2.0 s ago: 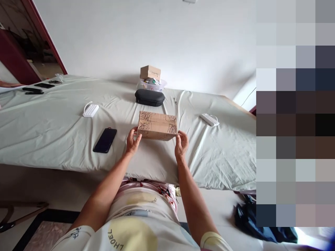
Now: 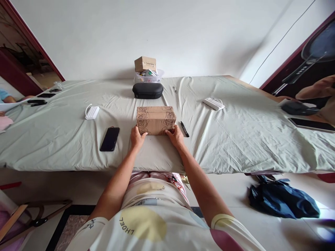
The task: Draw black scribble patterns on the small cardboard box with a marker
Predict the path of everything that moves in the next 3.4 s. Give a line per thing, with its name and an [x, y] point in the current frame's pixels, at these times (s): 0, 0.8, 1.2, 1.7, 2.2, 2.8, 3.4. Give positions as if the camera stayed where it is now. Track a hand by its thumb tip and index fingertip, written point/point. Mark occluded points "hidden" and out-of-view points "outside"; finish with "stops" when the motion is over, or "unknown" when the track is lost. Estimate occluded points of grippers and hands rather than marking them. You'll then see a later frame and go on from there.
black marker: [185, 129] [185, 129] [185, 129] [185, 129] [187, 123] [145, 130] [167, 119]
left hand: [144, 133]/[139, 129] [111, 145]/[100, 138] [125, 133]/[116, 121] [144, 120]/[146, 113] [144, 123]/[146, 113] [141, 126]/[146, 114] [140, 124]/[146, 112]
right hand: [164, 130]/[171, 130] [165, 130]/[168, 128] [166, 131]/[169, 128] [180, 127]/[181, 122] [182, 125]/[188, 121] [148, 131]/[148, 129] [174, 118]/[174, 114]

